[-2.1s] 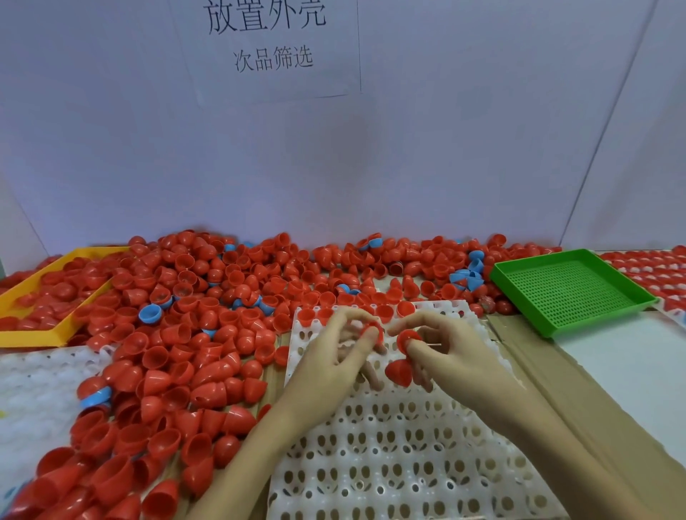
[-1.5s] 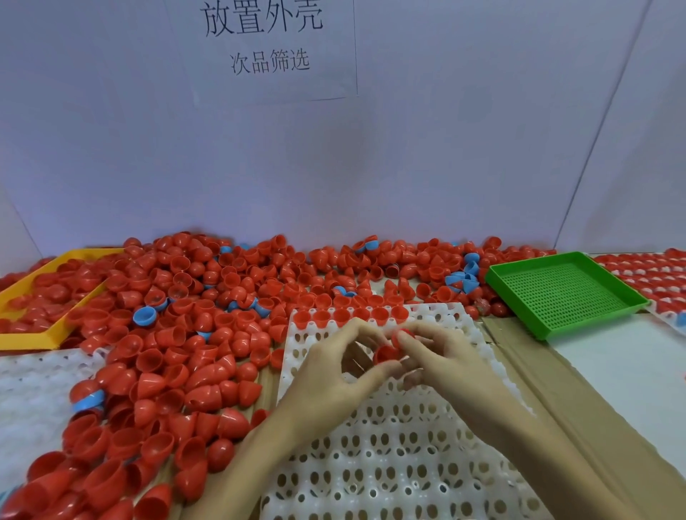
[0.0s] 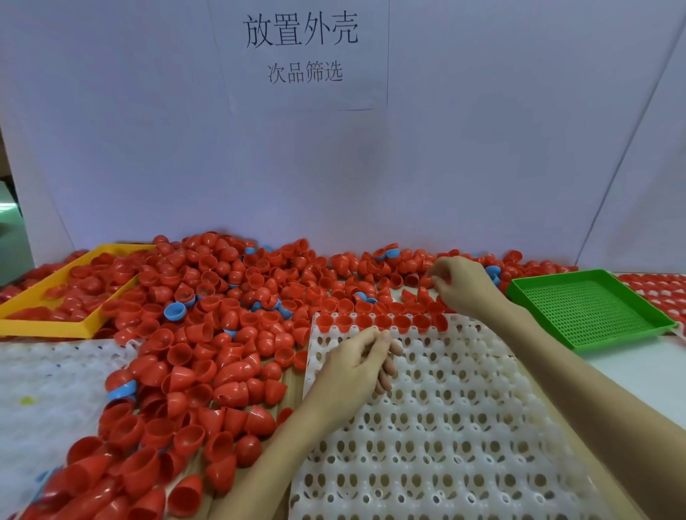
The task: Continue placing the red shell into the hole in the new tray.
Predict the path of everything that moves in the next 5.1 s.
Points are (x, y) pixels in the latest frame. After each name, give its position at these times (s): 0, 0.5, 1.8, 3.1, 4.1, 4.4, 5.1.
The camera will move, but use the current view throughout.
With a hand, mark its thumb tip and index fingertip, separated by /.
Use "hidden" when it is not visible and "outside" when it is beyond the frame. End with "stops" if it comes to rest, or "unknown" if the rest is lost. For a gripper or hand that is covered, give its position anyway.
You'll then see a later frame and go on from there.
red plastic shell: hidden hidden (397, 328) (404, 374) (463, 324) stops
left hand: (384, 332)/(399, 354) (386, 334)/(399, 363) (387, 323)/(385, 316) (428, 394)/(400, 360) (427, 376)/(417, 379) (422, 373)/(415, 379) (416, 370)/(412, 376)
right hand: (438, 276)/(428, 274) (425, 274)/(414, 264) (403, 340)/(396, 322) (408, 368)/(403, 357) (473, 326)/(452, 320) (466, 296)/(444, 298) (458, 264)/(449, 264)

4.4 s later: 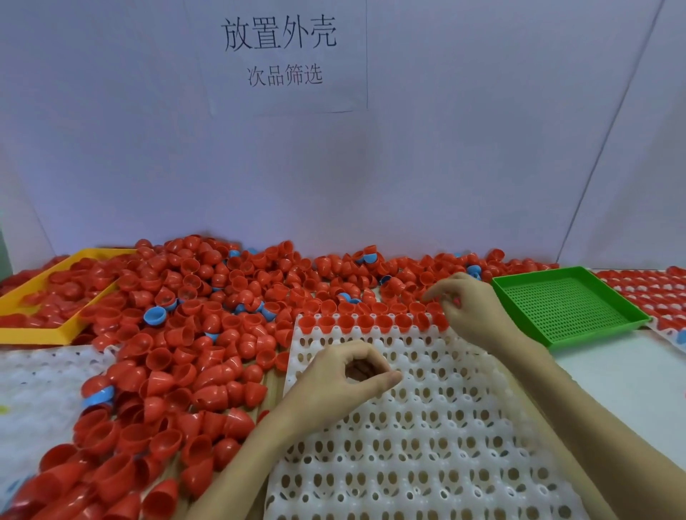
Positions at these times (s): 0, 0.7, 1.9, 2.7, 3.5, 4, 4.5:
red plastic shell: hidden hidden (379, 347) (387, 369) (471, 314) hidden hidden
red plastic shell: hidden hidden (352, 347) (370, 347) hidden hidden hidden
left hand: (399, 372)/(393, 378) (393, 369)/(390, 375) (368, 344)/(366, 335) (377, 350)/(383, 333) (371, 349)/(381, 360) stops
right hand: (446, 295)/(425, 297) (439, 263)/(431, 264) (403, 355)/(377, 343) (392, 362)/(394, 366) (459, 309)/(462, 312) (453, 286)/(459, 313) (469, 304)/(462, 284)

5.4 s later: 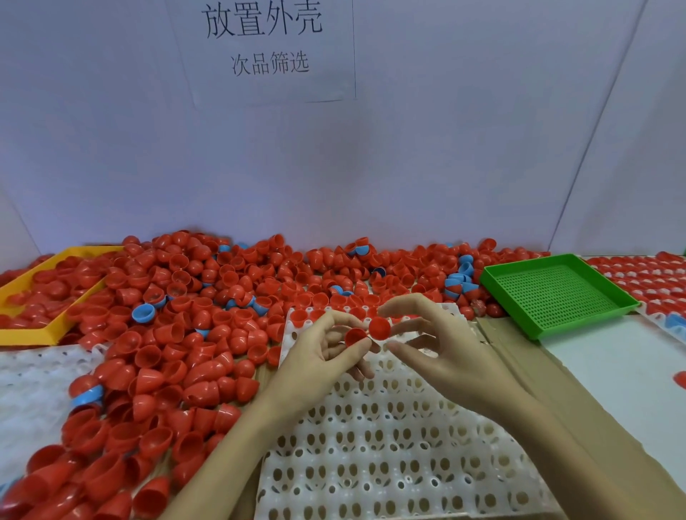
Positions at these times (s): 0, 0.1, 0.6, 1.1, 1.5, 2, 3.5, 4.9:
red plastic shell: (379, 328) (385, 328) (386, 327) (455, 310) (453, 310) hidden hidden (451, 311)
red plastic shell: hidden hidden hidden hidden hidden hidden (337, 325) (279, 336)
left hand: (367, 340)/(365, 327) (365, 334)/(371, 326) (363, 327)/(370, 327) (360, 334)/(373, 352) (355, 326)/(370, 343) (274, 328)/(270, 306) (347, 335)/(338, 312) (297, 322)/(299, 306)
right hand: (389, 342)/(381, 314) (384, 348)/(374, 314) (383, 331)/(380, 333) (453, 317)/(455, 310) (447, 312)/(445, 310) (351, 303)/(346, 303) (349, 332)/(352, 308) (363, 325)/(352, 314)

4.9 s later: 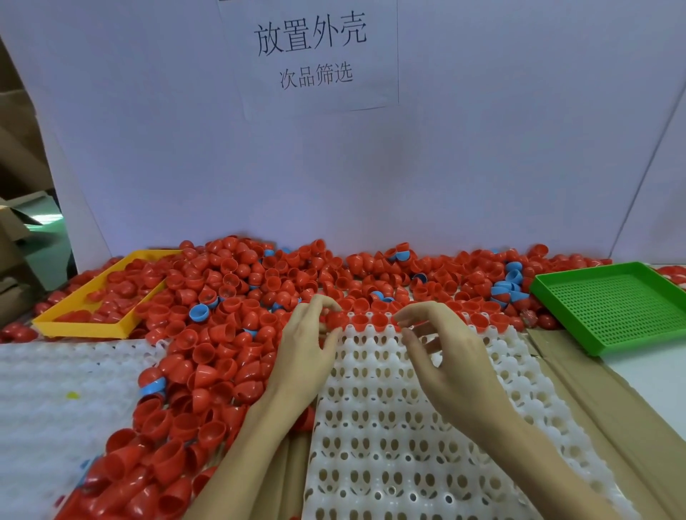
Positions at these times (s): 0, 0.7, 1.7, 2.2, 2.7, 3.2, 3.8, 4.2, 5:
red plastic shell: (323, 340) (337, 348) (342, 347) (342, 348) hidden hidden hidden hidden hidden
red plastic shell: hidden hidden hidden (459, 259) (414, 292) (377, 320) (392, 334) (384, 343) (411, 349)
left hand: (340, 327)/(342, 311) (334, 337)/(345, 330) (342, 323)/(345, 319) (341, 324)/(341, 326) (399, 325)/(385, 281) (372, 319)/(360, 293) (398, 339)/(391, 316) (411, 355)/(396, 296) (413, 343)/(410, 333)
right hand: (407, 332)/(396, 321) (406, 333)/(393, 324) (459, 271)/(453, 250) (456, 265)/(452, 255) (409, 303)/(398, 285) (428, 277)/(407, 252) (402, 345)/(412, 289) (412, 349)/(405, 344) (403, 362)/(406, 327)

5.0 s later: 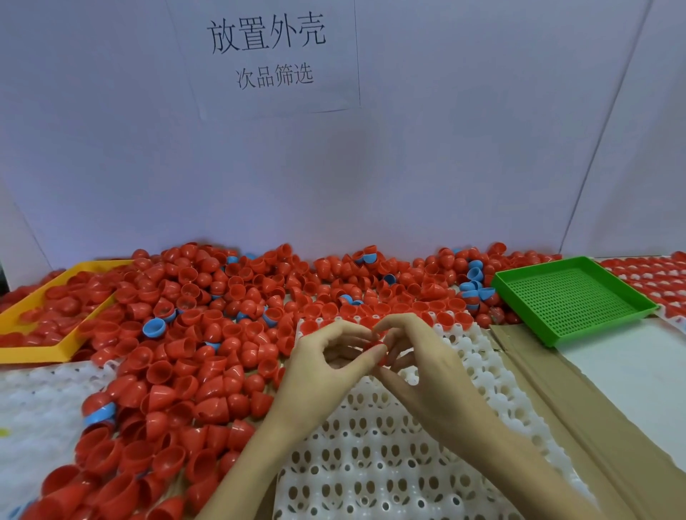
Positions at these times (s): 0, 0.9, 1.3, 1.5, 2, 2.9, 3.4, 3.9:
red plastic shell: (379, 354) (327, 355) stops
left hand: (381, 347)/(378, 337) (341, 347)/(337, 355) (380, 270)/(370, 268) (388, 268)/(393, 258) (363, 262)/(368, 263) (372, 361)/(361, 316) (367, 340)/(362, 335) (393, 360)/(386, 334)
right hand: (372, 366)/(374, 331) (382, 354)/(376, 319) (391, 347)/(383, 316) (402, 338)/(396, 307) (425, 327)/(433, 291) (387, 362)/(388, 331) (389, 352)/(388, 316) (382, 368)/(382, 359)

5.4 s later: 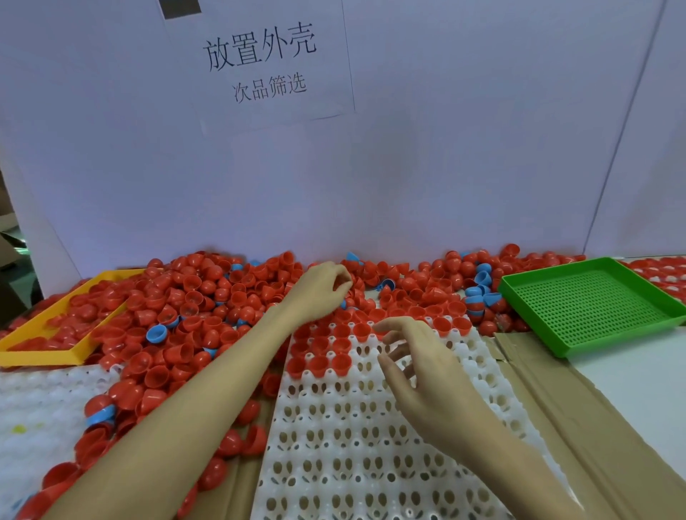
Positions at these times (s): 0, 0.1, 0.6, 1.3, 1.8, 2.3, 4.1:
red plastic shell: hidden hidden hidden (359, 355) (350, 352) (342, 349) hidden
red plastic shell: hidden hidden hidden (377, 337) (368, 332) (381, 345) (366, 363)
left hand: (347, 281)/(350, 282) (355, 280)/(358, 280) (359, 287)/(362, 286) (372, 359)/(367, 340) (349, 343)/(355, 331) (353, 348)/(355, 334) (344, 287)/(350, 288)
right hand: (380, 353)/(372, 326) (382, 353)/(374, 326) (383, 348)/(375, 323) (376, 356)/(368, 320) (375, 348)/(372, 317) (368, 360)/(385, 338) (385, 352)/(377, 332)

